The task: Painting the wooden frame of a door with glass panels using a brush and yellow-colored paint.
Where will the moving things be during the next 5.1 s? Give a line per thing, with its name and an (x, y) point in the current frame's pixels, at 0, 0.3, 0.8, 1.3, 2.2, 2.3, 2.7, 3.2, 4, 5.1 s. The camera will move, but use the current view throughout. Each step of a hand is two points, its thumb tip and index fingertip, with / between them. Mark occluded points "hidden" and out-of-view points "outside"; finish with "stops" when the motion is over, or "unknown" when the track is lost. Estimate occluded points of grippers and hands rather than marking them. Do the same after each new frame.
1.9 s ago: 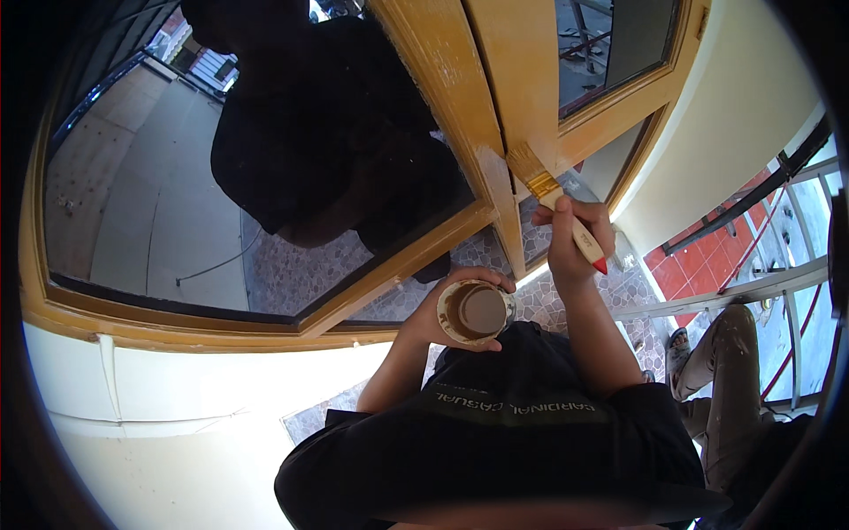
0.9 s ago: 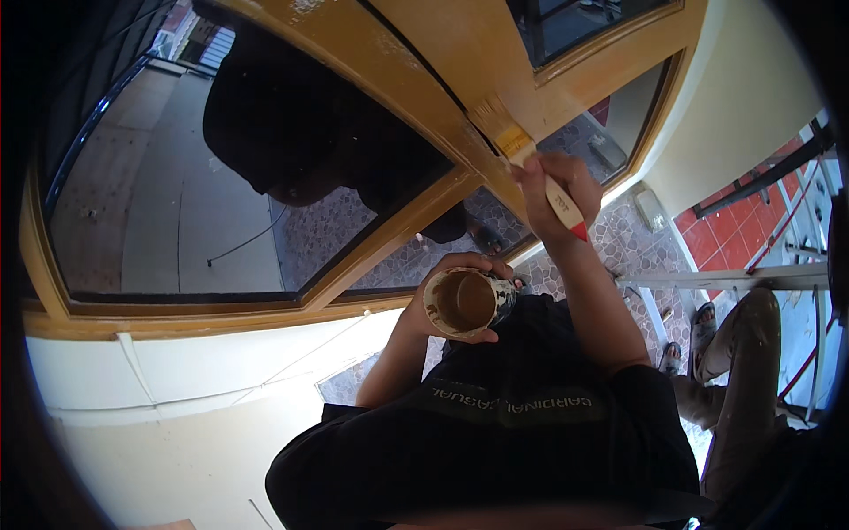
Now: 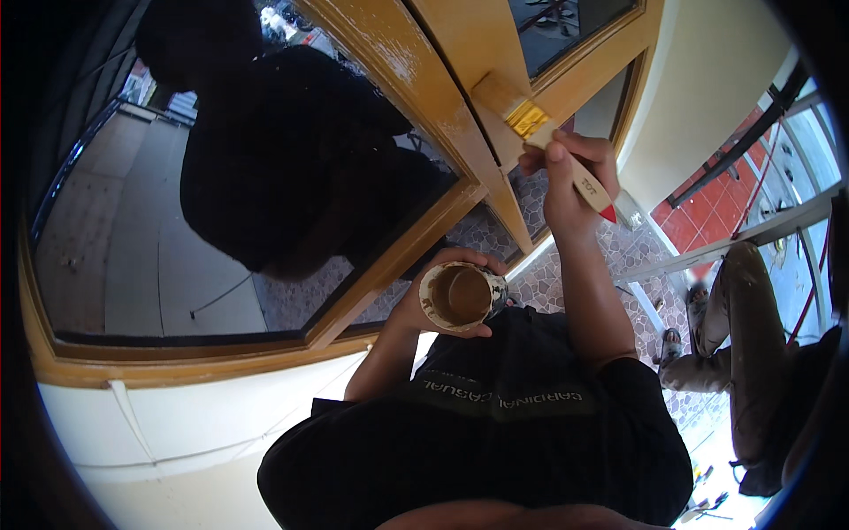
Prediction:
wooden paintbrush with red tip: (547, 143) (570, 179) (566, 168) (578, 150) (571, 184) (580, 197) (583, 159) (569, 182) (547, 177) (528, 125)
paint-stained cup of yellow paint: (462, 295) (457, 298) (446, 304) (449, 302) (445, 299) (445, 299) (447, 297) (460, 297) (472, 309) (485, 304)
left hand: (488, 338)/(484, 264) (477, 339)/(482, 271) (472, 341)/(470, 276) (472, 343)/(473, 276) (468, 339)/(471, 273) (465, 338)/(468, 273) (468, 338)/(472, 271) (483, 337)/(484, 269) (506, 342)/(487, 272) (518, 338)/(495, 268)
right hand: (559, 150)/(563, 150) (576, 168)/(577, 176) (574, 158)/(574, 169) (587, 142)/(584, 152) (581, 174)/(577, 182) (586, 186)/(582, 194) (594, 151)/(587, 160) (570, 170)/(568, 179) (542, 167)/(546, 174) (520, 127)/(535, 129)

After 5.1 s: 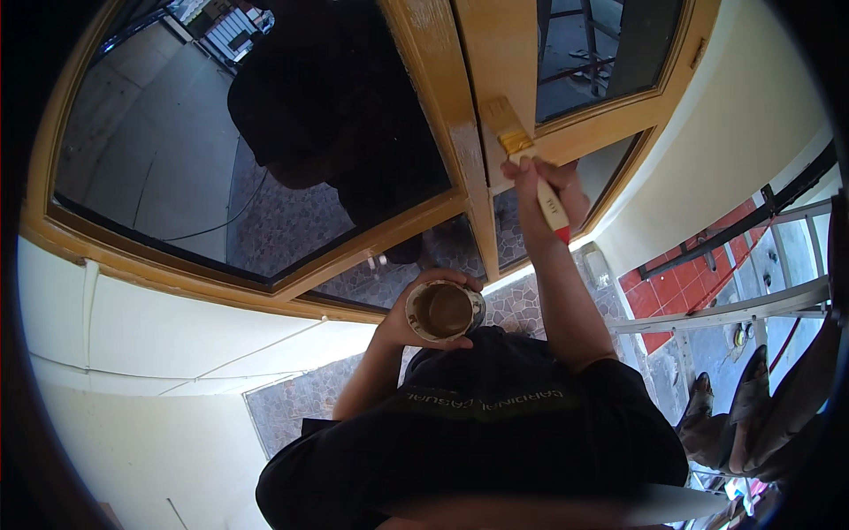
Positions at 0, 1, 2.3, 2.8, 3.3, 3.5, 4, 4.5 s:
wooden paintbrush with red tip: (531, 168) (535, 214) (506, 222) (532, 172) (518, 210) (515, 166) (530, 257) (546, 311)
paint-stained cup of yellow paint: (444, 311) (434, 315) (461, 325) (457, 321) (453, 317) (454, 315) (454, 325) (509, 350)
left hand: (465, 350)/(463, 282) (458, 349)/(451, 281) (484, 358)/(474, 293) unknown
right hand: (523, 168)/(535, 173) (536, 204)/(541, 211) (502, 215)/(507, 219) (530, 164)/(529, 168) (511, 198)/(514, 207) (505, 153)/(509, 163) (524, 252)/(527, 257) (543, 305)/(547, 308)

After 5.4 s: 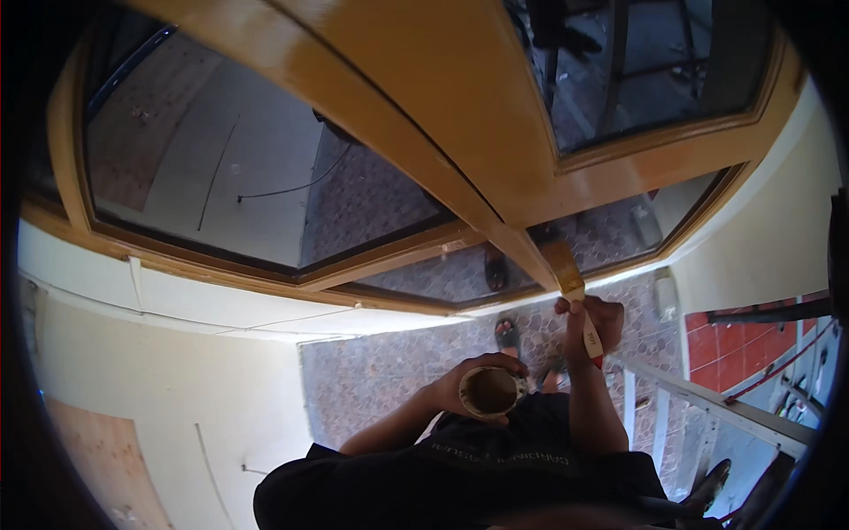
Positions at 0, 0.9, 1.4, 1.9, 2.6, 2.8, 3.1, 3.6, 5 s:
wooden paintbrush with red tip: (577, 302) (592, 313) hidden hidden (501, 342) (522, 319) (564, 306) (623, 288) (516, 367)
paint-stained cup of yellow paint: (492, 391) (512, 368) hidden hidden (452, 389) (469, 376) (481, 347) (504, 324) (493, 342)
left hand: (501, 425)/(519, 369) (513, 410)/(522, 346) (503, 407)/(525, 328) (446, 421)/(454, 360) (456, 418)/(469, 373) (479, 408)/(484, 360) (500, 381)/(498, 322) (524, 346)/(496, 290) (495, 372)/(493, 309)
right hand: (570, 305)/(586, 303) (593, 309)/(601, 311) (563, 323)/(561, 325) (514, 340)/(520, 333) (500, 343)/(504, 339) (519, 322)/(523, 316) (565, 308)/(565, 302) (626, 295)/(640, 275) (515, 370)/(531, 360)

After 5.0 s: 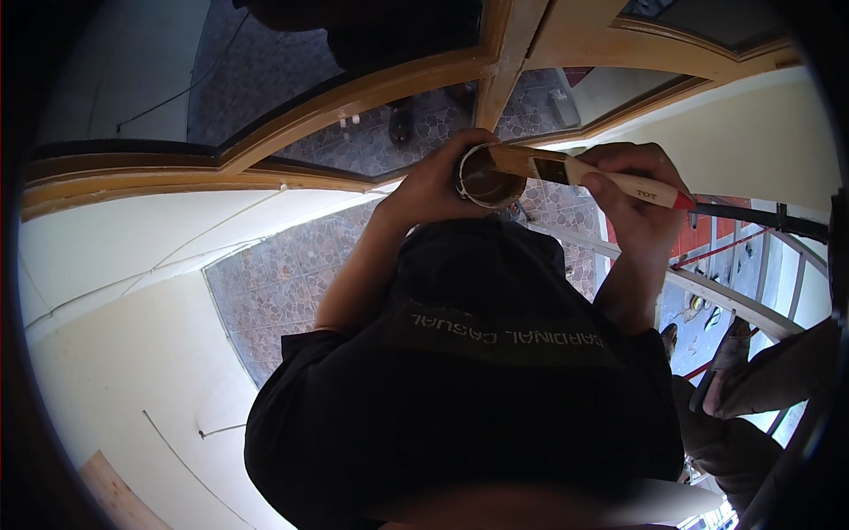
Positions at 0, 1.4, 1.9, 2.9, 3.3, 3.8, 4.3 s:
wooden paintbrush with red tip: (584, 175) (560, 199) (574, 194) (583, 187) (588, 193) (575, 198) (588, 207)
paint-stained cup of yellow paint: (492, 176) (496, 188) (491, 175) (499, 170) (505, 170) (507, 178) (509, 182)
left hand: (495, 212)/(492, 139) (498, 224)/(503, 150) (502, 218)/(501, 140) (505, 212)/(509, 135) (511, 213)/(518, 135) (509, 218)/(519, 141) (510, 221)/(524, 147)
right hand: (582, 179)/(603, 164) (540, 201)/(552, 187) (577, 208)/(600, 194) (591, 194)/(608, 186) (594, 200)/(615, 192) (582, 210)/(604, 198) (594, 217)/(618, 204)

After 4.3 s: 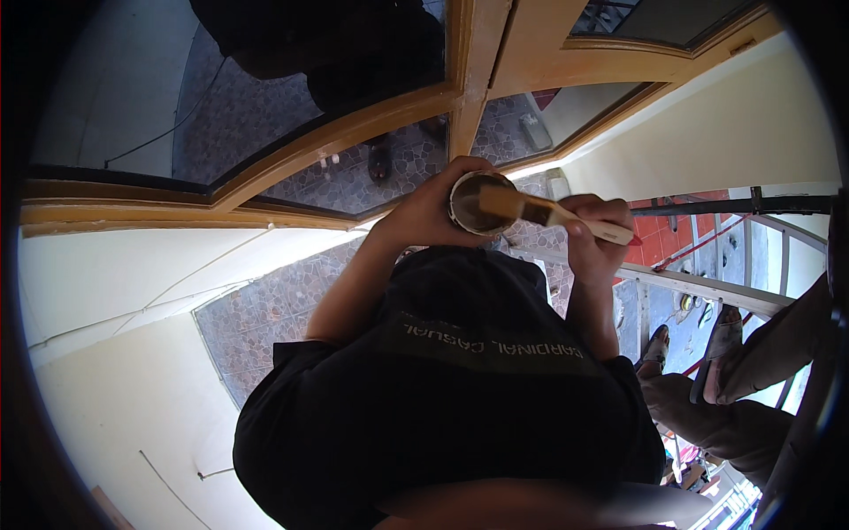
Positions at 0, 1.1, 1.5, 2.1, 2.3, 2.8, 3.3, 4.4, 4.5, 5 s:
wooden paintbrush with red tip: (557, 217) (567, 222) (568, 216) (560, 212) (570, 205) (589, 188) (598, 168) (591, 147) (588, 147) (573, 145)
paint-stained cup of yellow paint: (483, 204) (489, 203) (488, 203) (488, 204) (492, 198) (510, 192) (514, 186) (518, 165) (519, 164) (501, 171)
right hand: (564, 226)/(585, 211) (568, 224)/(586, 214) (571, 218)/(589, 209) (569, 217)/(581, 208) (576, 212)/(587, 205) (595, 194)/(604, 185) (596, 170)/(601, 164) (598, 143)/(598, 142) (596, 144)/(596, 143) (586, 137)/(586, 136)

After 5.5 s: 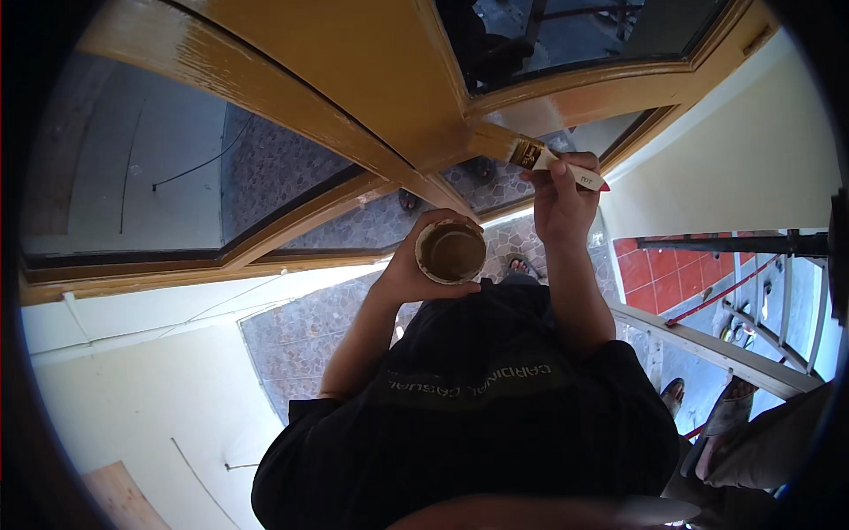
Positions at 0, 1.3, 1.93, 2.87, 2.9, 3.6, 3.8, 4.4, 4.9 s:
wooden paintbrush with red tip: (541, 159) (526, 189) (543, 177) (564, 177) (549, 186) (509, 187) (523, 187) (499, 199) (608, 161)
paint-stained cup of yellow paint: (451, 252) (440, 270) (422, 283) (426, 290) (426, 290) (439, 290) (439, 291) (441, 295) (441, 298)
left hand: (474, 292)/(461, 218) (459, 306)/(452, 236) (440, 318)/(438, 251) (445, 325)/(444, 257) (446, 325)/(444, 258) (455, 328)/(457, 257) unknown
right hand: (561, 166)/(566, 159) (510, 188)/(532, 199) (525, 179)/(547, 184) (556, 179)/(578, 185) (542, 183)/(564, 187) (505, 183)/(528, 191) (515, 184)/(539, 188) (490, 191)/(512, 188) (593, 156)/(607, 170)

